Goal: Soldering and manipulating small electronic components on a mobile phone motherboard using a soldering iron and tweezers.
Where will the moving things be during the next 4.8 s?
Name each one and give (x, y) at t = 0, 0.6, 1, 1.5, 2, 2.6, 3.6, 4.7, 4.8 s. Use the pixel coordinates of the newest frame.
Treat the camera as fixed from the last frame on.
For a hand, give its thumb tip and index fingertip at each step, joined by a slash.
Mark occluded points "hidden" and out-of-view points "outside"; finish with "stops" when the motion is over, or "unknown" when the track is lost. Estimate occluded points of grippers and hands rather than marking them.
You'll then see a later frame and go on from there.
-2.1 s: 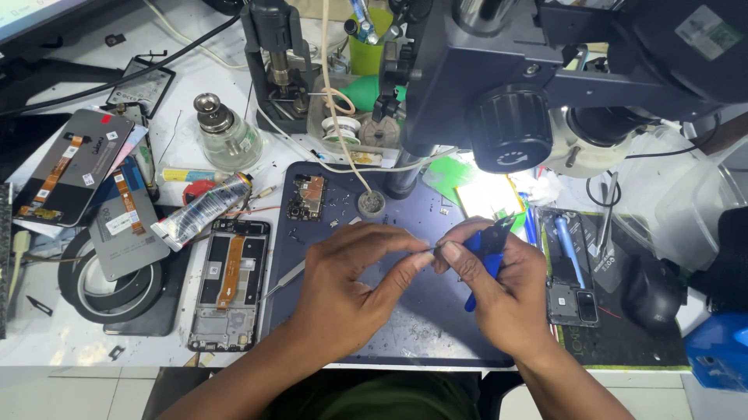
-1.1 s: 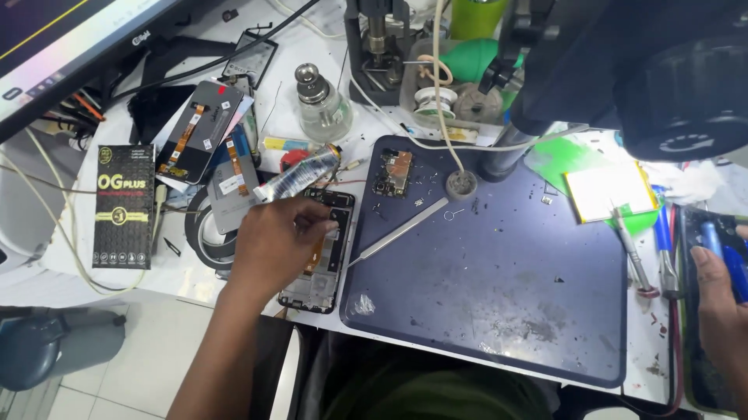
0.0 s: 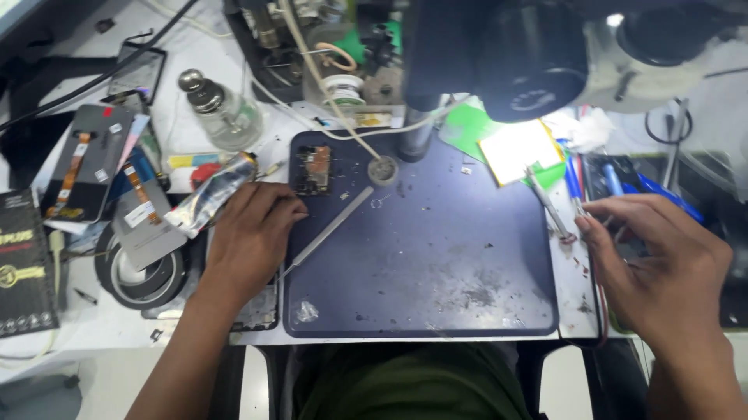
metal tweezers: (331, 229) (331, 229) (331, 229) (331, 229) (356, 206) (281, 220) (348, 253) (352, 267) (351, 267)
green-grip soldering iron: hidden hidden hidden hidden hidden hidden (558, 254) (502, 270) (501, 270)
left hand: (302, 206)/(298, 210) (399, 272)/(408, 271) (391, 276)/(406, 270) (405, 286)/(412, 268) (369, 244)/(353, 233) (297, 222)/(298, 231) (390, 268)/(378, 255) stops
right hand: (583, 213)/(586, 213) (569, 222)/(576, 220) (558, 227)/(566, 221) (547, 230)/(554, 226) (555, 231)/(561, 225) outside (538, 259)/(528, 234) (471, 261)/(467, 255) (470, 262)/(465, 256)

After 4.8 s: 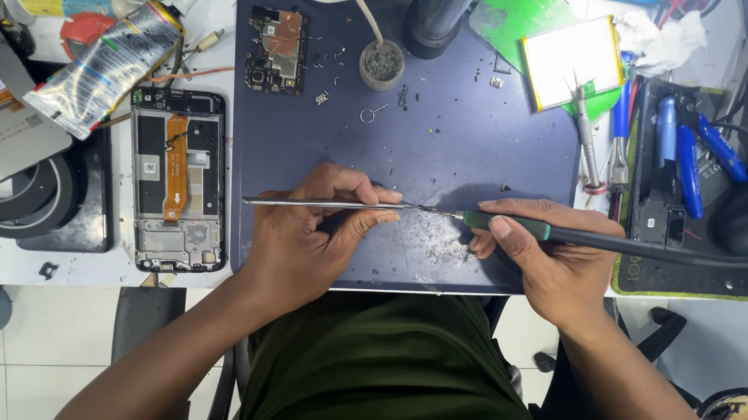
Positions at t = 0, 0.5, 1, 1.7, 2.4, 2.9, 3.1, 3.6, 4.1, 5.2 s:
metal tweezers: (327, 204) (325, 202) (324, 203) (292, 196) (311, 214) (312, 221) (311, 224) (337, 239) stops
green-grip soldering iron: (532, 229) (532, 227) (532, 226) (560, 223) (557, 222) (557, 223) (560, 225) (545, 238) (543, 236) (535, 236)
left hand: (387, 211)/(370, 202) (389, 211)/(369, 201) (389, 208)/(368, 201) (351, 199)/(331, 183) (367, 203)/(356, 190) (364, 210)/(357, 199) (367, 215)/(361, 201) (396, 231)/(392, 221) (396, 226)/(391, 217) (395, 224)/(395, 216)
right hand: (492, 215)/(483, 203) (494, 216)/(485, 203) (493, 216)/(483, 202) (521, 214)/(502, 200) (519, 210)/(500, 198) (518, 212)/(499, 201) (521, 211)/(502, 200) (491, 226)/(494, 211) (487, 222)/(490, 210) (483, 217)/(484, 209)

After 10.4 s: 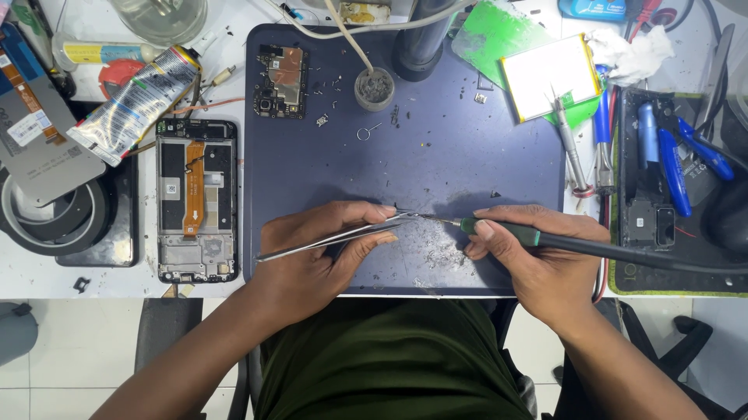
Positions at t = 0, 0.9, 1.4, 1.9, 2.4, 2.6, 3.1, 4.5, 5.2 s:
metal tweezers: (335, 238) (310, 211) (334, 236) (331, 227) (337, 244) (331, 241) (329, 231) (360, 200) (360, 200)
green-grip soldering iron: (524, 234) (524, 236) (527, 237) (521, 235) (521, 234) (528, 236) (527, 237) (548, 228) (558, 245)
small black flex cable with metal contact: (413, 215) (408, 219) (408, 219) (412, 220) (417, 225) (416, 224) (414, 225) hidden (463, 238)
left hand: (387, 229)/(384, 216) (371, 213)/(360, 205) (392, 251)/(385, 235) (390, 224)/(381, 214) (399, 241)/(389, 231) (392, 239)/(381, 222) (388, 230)/(375, 214) (413, 221)/(411, 234) (452, 242)/(454, 252)
right hand: (474, 219)/(474, 215) (475, 222)/(474, 219) (479, 223)/(477, 223) (472, 224)/(473, 221) (471, 222)/(472, 218) (479, 221)/(479, 223) (478, 224)/(477, 221) (509, 221)/(501, 197) (483, 255)/(505, 222)

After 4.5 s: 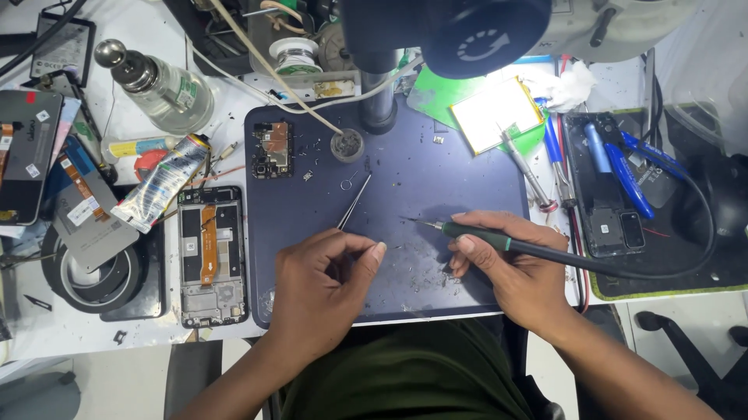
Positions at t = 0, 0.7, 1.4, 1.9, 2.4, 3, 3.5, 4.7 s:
metal tweezers: (348, 212) (348, 212) (348, 212) (348, 212) (348, 212) (348, 212) (348, 212) (315, 246)
green-grip soldering iron: (496, 240) (501, 254) (499, 253) (498, 257) (494, 267) (511, 222) (510, 226) (479, 282)
small black flex cable with metal contact: hidden (425, 257) (439, 260) (437, 257) (441, 263) (415, 260) (394, 258) (385, 255)
left hand: (380, 248)/(381, 259) (413, 262)/(419, 270) (434, 274)/(433, 258) (430, 263)/(429, 261) (439, 265)/(431, 273) (367, 241)/(383, 238) (387, 263)/(376, 253) (359, 248)/(364, 244)
right hand: (461, 239)/(454, 219) (442, 270)/(454, 239) (449, 264)/(454, 236) (445, 266)/(451, 236) (449, 259)/(453, 243) (486, 226)/(474, 204) (480, 212)/(474, 197) (435, 274)/(439, 259)

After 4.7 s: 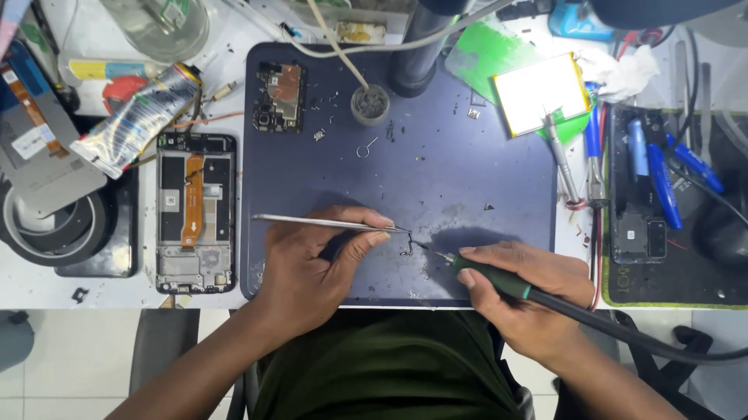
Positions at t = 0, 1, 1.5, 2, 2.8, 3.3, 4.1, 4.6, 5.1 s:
green-grip soldering iron: (512, 285) (491, 288) (488, 290) (489, 289) (483, 290) (483, 290) (484, 290) (484, 291) (514, 273)
right hand: (462, 269)/(466, 252) (448, 267)/(454, 251) (444, 268)/(450, 253) (445, 268)/(451, 252) (439, 268)/(446, 250) (440, 268)/(446, 251) (440, 267)/(446, 250) (440, 269)/(446, 251) (468, 261)/(470, 241)

